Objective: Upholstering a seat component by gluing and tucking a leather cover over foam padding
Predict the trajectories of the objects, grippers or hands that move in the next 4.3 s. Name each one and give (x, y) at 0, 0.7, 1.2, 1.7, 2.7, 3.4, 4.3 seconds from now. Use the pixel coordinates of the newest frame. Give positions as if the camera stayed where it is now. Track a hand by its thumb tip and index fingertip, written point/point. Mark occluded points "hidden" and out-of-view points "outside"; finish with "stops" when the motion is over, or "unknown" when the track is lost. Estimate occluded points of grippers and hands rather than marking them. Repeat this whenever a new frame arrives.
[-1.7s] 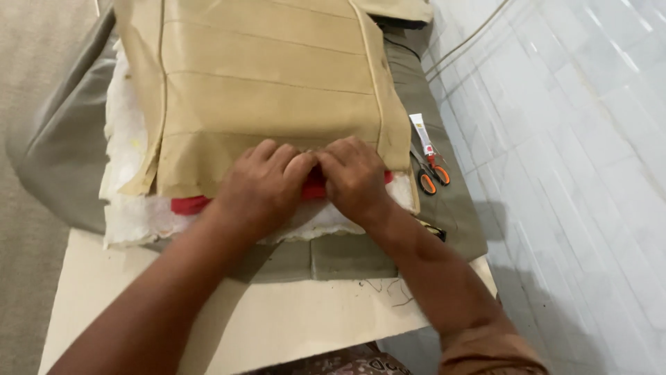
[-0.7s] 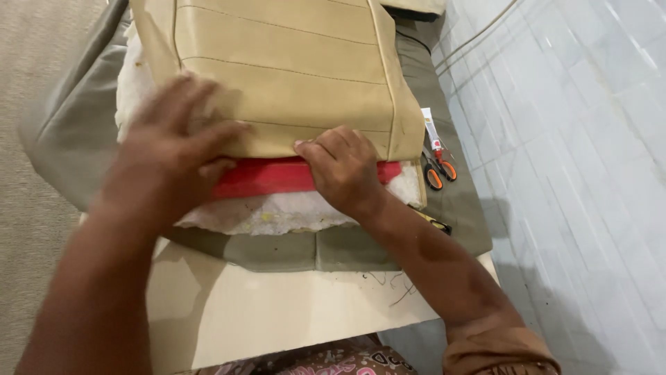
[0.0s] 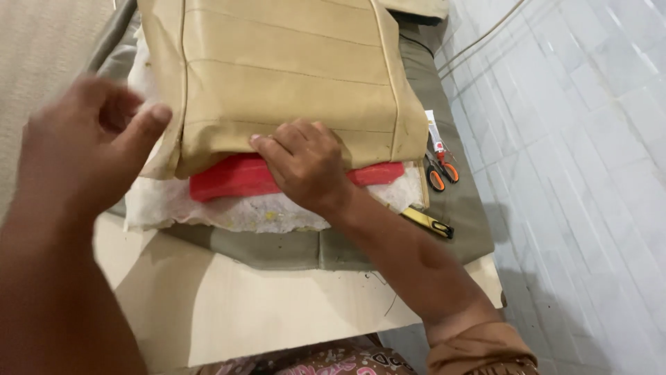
white padding sheet: (273, 213) (273, 213) (307, 207) (313, 199) (322, 196) (321, 195) (328, 196)
left hand: (158, 113)/(134, 113) (183, 133)/(205, 105) (325, 211)/(305, 192) (308, 223)/(304, 203) (306, 209)/(299, 207) (306, 215)/(297, 210) (322, 209)/(332, 209)
right hand: (255, 135)/(264, 147) (263, 155)/(269, 145) (349, 216)/(337, 204) (350, 202)/(349, 203) (359, 194)/(362, 197) (354, 199)/(353, 197) (401, 197)/(401, 195)

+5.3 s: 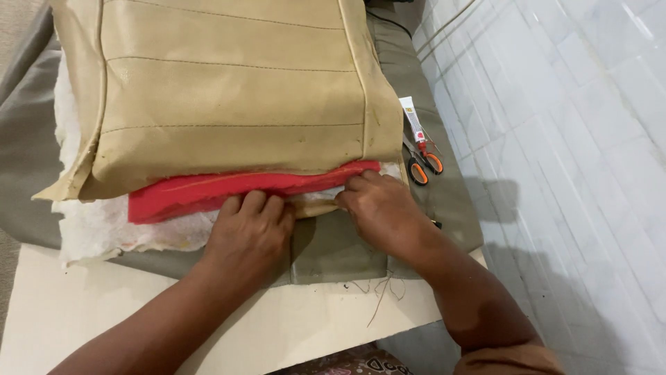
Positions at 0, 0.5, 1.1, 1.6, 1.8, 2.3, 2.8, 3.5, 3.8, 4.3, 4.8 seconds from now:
white padding sheet: (298, 204) (301, 202) (298, 201) (290, 200) (283, 201) (285, 204) (288, 204) (291, 203) (294, 204) (304, 213) (307, 224)
red foam piece: (254, 184) (254, 182) (253, 183) (251, 183) (247, 185) (253, 186) (257, 187) (256, 182) (252, 184) (315, 196) (315, 196)
left hand: (288, 226)/(283, 220) (283, 217)/(280, 216) (282, 217)/(280, 218) (271, 221)/(266, 218) (256, 221)/(256, 222) (264, 222)/(258, 221) (266, 221)/(258, 217) (274, 223)/(265, 223) (279, 224)/(272, 219) (285, 241)/(283, 239) (278, 251)/(277, 247)
right hand: (341, 203)/(346, 209) (338, 191)/(340, 197) (334, 198)/(338, 198) (328, 190)/(332, 195) (327, 192)/(332, 196) (312, 205)/(323, 201) (312, 199)/(321, 199) (320, 199)/(323, 200) (335, 219)/(331, 199) (332, 225)/(328, 222) (324, 184)/(326, 159)

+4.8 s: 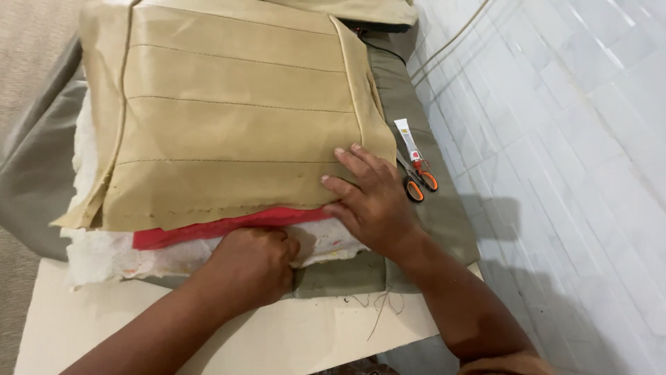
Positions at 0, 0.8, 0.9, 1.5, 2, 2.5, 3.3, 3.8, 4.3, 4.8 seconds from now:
tan leather seat cover: (239, 106) (239, 107) (240, 108) (244, 108) (244, 111) (245, 115) stops
left hand: (280, 268)/(280, 264) (282, 167)/(293, 152) (283, 164)/(296, 155) (294, 172)/(295, 168) (308, 207)/(300, 200) (292, 218)/(287, 216) (309, 216)/(302, 211) (305, 227)/(302, 209) (309, 217)/(300, 211) (294, 195)/(285, 198)
right hand: (324, 204)/(326, 181) (323, 177)/(319, 154) (324, 175)/(321, 144) (348, 173)/(320, 152) (356, 204)/(329, 164) (328, 203)/(336, 210) (329, 205)/(334, 208) (321, 203)/(314, 175) (328, 194)/(318, 190) (315, 202)/(321, 191)

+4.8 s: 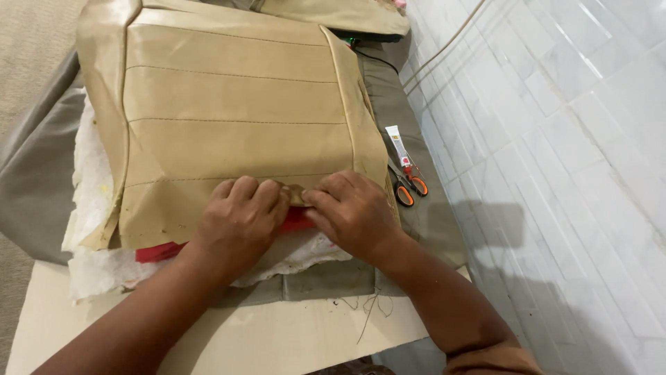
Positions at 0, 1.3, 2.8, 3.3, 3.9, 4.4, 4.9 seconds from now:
left hand: (282, 199)/(273, 202) (287, 202)/(282, 201) (295, 193)/(293, 192) (298, 199)/(294, 198) (284, 210)/(283, 190) (266, 195)/(261, 196) (269, 198)/(262, 198)
right hand: (302, 206)/(308, 195) (327, 207)/(329, 194) (353, 183)/(344, 180) (342, 185)/(340, 185) (329, 186)/(326, 190) (328, 189)/(328, 192) (307, 185)/(307, 189)

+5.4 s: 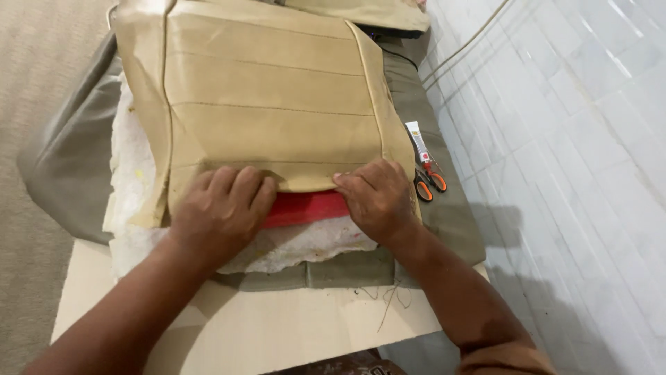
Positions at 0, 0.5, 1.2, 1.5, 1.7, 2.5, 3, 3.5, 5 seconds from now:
left hand: (268, 190)/(266, 186) (235, 193)/(239, 183) (228, 165)/(232, 185) (216, 184)/(237, 143) (214, 176)/(235, 143) (308, 202)/(307, 194) (305, 195)/(299, 194) (304, 195)/(303, 191) (312, 192)/(313, 183)
right hand: (335, 184)/(338, 182) (332, 170)/(326, 177) (333, 173)/(331, 180) (335, 174)/(331, 181) (331, 176)/(328, 184) (328, 180)/(330, 188) (366, 181)/(364, 177) (383, 178)/(382, 170) (353, 182)/(351, 185)

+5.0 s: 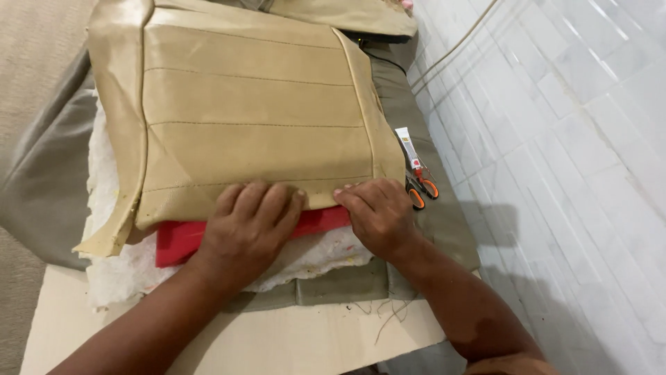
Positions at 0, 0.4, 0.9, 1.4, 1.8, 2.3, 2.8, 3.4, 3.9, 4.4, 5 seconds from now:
left hand: (298, 207)/(299, 197) (292, 203)/(284, 206) (288, 211)/(280, 213) (279, 220)/(277, 213) (293, 239)/(280, 223) (282, 216)/(275, 221) (283, 219)/(279, 221) (285, 218)/(280, 217) (293, 224)/(286, 220) (300, 228)/(296, 225) (301, 215)/(302, 217)
right hand: (341, 193)/(339, 196) (340, 192)/(340, 197) (338, 190)/(339, 195) (355, 196)/(347, 200) (349, 226)/(349, 204) (345, 219)/(347, 209) (352, 214)/(353, 209) (340, 220)/(348, 194) (369, 187)/(372, 186) (382, 192)/(382, 186) (403, 195)/(396, 188)

